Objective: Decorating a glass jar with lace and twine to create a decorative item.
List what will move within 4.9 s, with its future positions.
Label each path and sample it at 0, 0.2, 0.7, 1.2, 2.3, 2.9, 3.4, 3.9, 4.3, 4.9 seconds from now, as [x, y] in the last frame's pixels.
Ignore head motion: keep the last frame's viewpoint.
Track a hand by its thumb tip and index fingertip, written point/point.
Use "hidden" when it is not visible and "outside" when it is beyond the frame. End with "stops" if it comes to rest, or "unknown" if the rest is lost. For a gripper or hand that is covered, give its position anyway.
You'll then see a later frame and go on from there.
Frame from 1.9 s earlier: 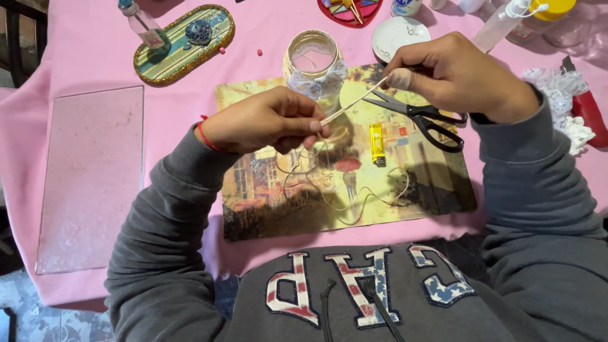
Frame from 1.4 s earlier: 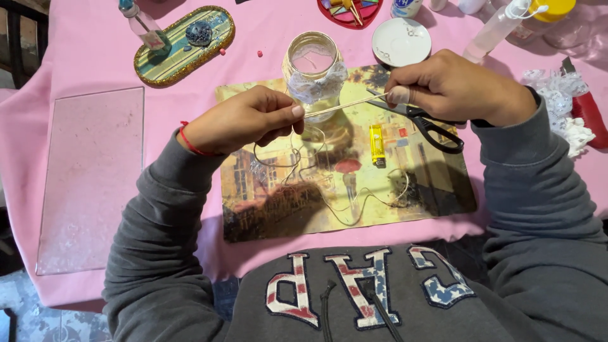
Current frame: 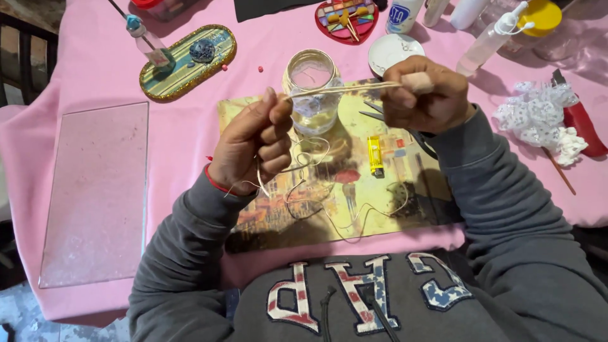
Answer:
long beige twine: [333, 90] [334, 94] [327, 103] [335, 109] [326, 104] [319, 120] [338, 118] [329, 130] [339, 175] [337, 130]
left hand: [270, 92]/[273, 120] [281, 97]/[272, 127] [273, 109]/[291, 132] [292, 125]/[297, 137] [269, 114]/[269, 130] [269, 139]/[241, 155] [322, 127]/[333, 150] [292, 129]/[265, 155] [313, 174]/[303, 192] [295, 98]/[318, 97]
right hand: [410, 82]/[411, 104] [420, 80]/[421, 104] [397, 87]/[384, 107] [392, 84]/[384, 83] [413, 70]/[413, 73] [391, 93]/[389, 90] [374, 106]/[373, 105] [396, 115]/[379, 119] [452, 161]/[444, 179] [384, 110]/[378, 111]

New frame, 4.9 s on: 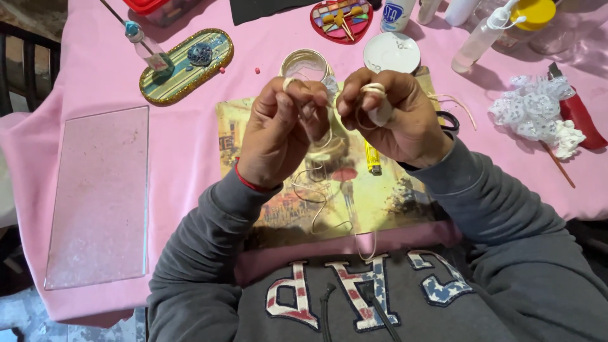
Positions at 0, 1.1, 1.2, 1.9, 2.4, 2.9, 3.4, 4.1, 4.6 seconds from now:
long beige twine: [328, 128] [314, 60] [332, 81] [332, 94] [330, 91] [326, 90] [317, 134] [314, 112] [303, 114]
left hand: [285, 98]/[307, 97] [281, 88]/[288, 91] [284, 103]/[296, 126] [302, 126]/[301, 140] [280, 115]/[283, 129] [284, 106]/[275, 117] [320, 129]/[314, 138] [280, 113]/[278, 119] [225, 139]/[220, 144]
right hand: [373, 107]/[367, 108] [410, 63]/[398, 57] [442, 39]/[429, 48] outside/[457, 3] [473, 25]/[469, 24] [495, 9]/[503, 29] [323, 137]/[321, 128] [369, 96]/[363, 99] [406, 84]/[396, 91]

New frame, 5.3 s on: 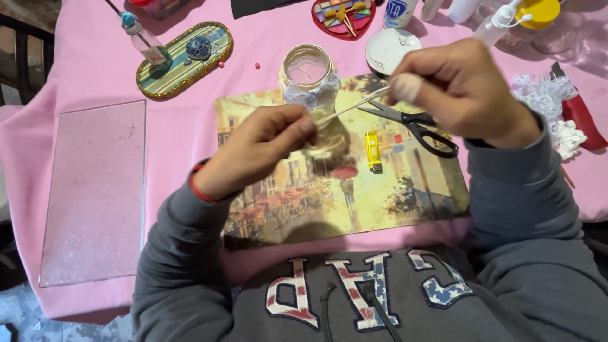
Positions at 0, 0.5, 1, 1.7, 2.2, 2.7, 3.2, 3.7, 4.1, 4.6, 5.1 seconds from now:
long beige twine: [347, 107] [324, 98] [333, 110] [348, 106] [337, 100] [323, 93] [334, 98] [334, 89] [345, 99] [342, 101] [344, 111]
left hand: [313, 125]/[318, 143] [255, 111]/[272, 112] [255, 97]/[266, 131] [311, 78]/[326, 80] [324, 113]/[319, 104] [318, 99]/[296, 102] [325, 102]/[312, 92] [320, 94]/[305, 89] [334, 101]/[332, 100] [338, 107]/[336, 100] [337, 109]/[336, 105]
right hand: [392, 84]/[385, 98] [398, 115]/[398, 138] [440, 115]/[438, 145] [403, 72]/[399, 80] [359, 99]/[341, 94] [346, 92]/[339, 90] [344, 96]/[340, 93] [345, 94]/[357, 89] [350, 92]/[370, 69] [339, 105]/[343, 86] [334, 112]/[339, 87]

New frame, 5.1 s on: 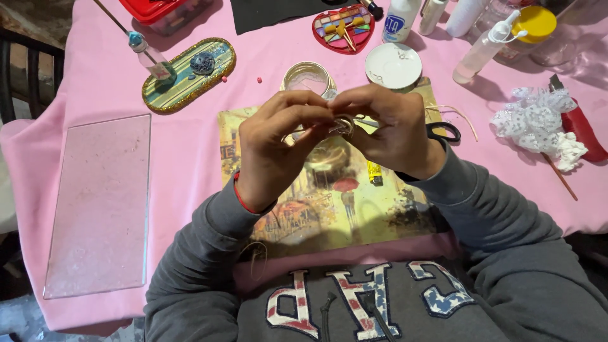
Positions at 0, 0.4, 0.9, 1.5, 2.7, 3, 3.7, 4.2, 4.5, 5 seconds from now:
long beige twine: [340, 124] [332, 115] [334, 114] [330, 114] [319, 116] [318, 117] [320, 119] [322, 115] [326, 116] [328, 127]
left hand: [333, 122]/[332, 119] [321, 112]/[320, 109] [330, 120]/[326, 116] [321, 113]/[325, 113] [309, 117]/[309, 105] [315, 119]/[314, 108] [332, 132]/[325, 114] [304, 110]/[315, 104] [317, 124]/[322, 104] [322, 140]/[323, 120]
right hand: [330, 126]/[335, 102] [332, 118]/[330, 103] [338, 103]/[342, 88] [323, 127]/[319, 103] [327, 125]/[330, 116] [320, 127]/[324, 114] [329, 122]/[328, 122] [335, 105]/[335, 111] [339, 103]/[340, 111] [353, 104]/[347, 125]

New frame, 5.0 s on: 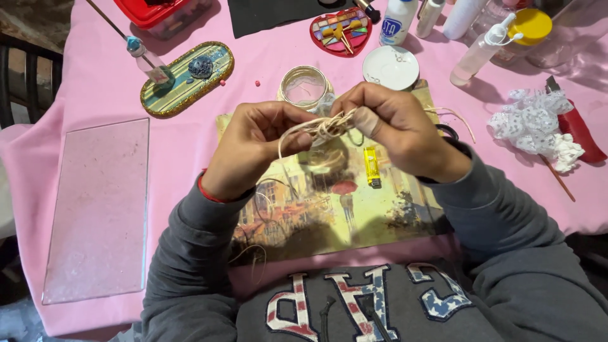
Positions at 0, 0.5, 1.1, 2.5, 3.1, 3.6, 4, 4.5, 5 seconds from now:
long beige twine: [325, 127] [327, 126] [317, 128] [313, 119] [315, 123] [329, 136] [328, 124] [330, 132] [321, 144]
left hand: [319, 140]/[320, 120] [306, 144]/[305, 116] [284, 154]/[295, 111] [308, 129]/[305, 134] [311, 126]/[303, 126] [318, 135]/[323, 135] [316, 137]/[319, 131] [331, 152]/[321, 135] [335, 150]/[322, 136]
right hand: [351, 105]/[344, 126] [363, 107]/[358, 122] [345, 117]/[344, 130] [337, 144]/[330, 156] [330, 175]/[335, 185] [326, 152]/[324, 155] [330, 158]/[323, 139] [331, 134]/[334, 128] [332, 140]/[327, 130]

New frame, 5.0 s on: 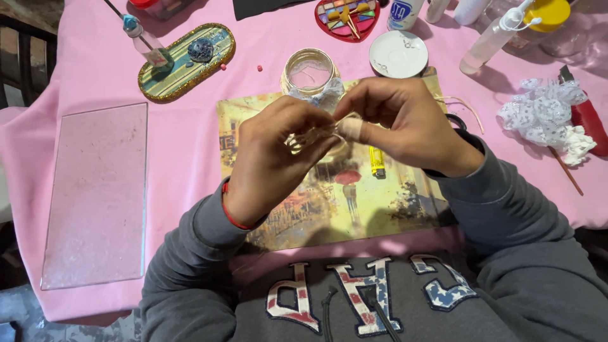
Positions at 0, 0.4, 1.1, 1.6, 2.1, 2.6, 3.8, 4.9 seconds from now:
long beige twine: [328, 132] [331, 113] [336, 108] [339, 108] [340, 113] [342, 121] [339, 118] [348, 111]
left hand: [342, 138]/[329, 124] [316, 105]/[312, 110] [321, 107]/[323, 117] [313, 116]/[315, 125] [311, 128]/[311, 134] [346, 133]/[338, 120] [318, 121]/[315, 115] [323, 125]/[317, 134]
right hand: [339, 128]/[334, 117] [347, 115]/[341, 107] [348, 104]/[349, 102] [361, 92]/[362, 97] [364, 89]/[363, 100] [354, 113]/[360, 113] [366, 98]/[366, 101] [377, 86]/[385, 103]

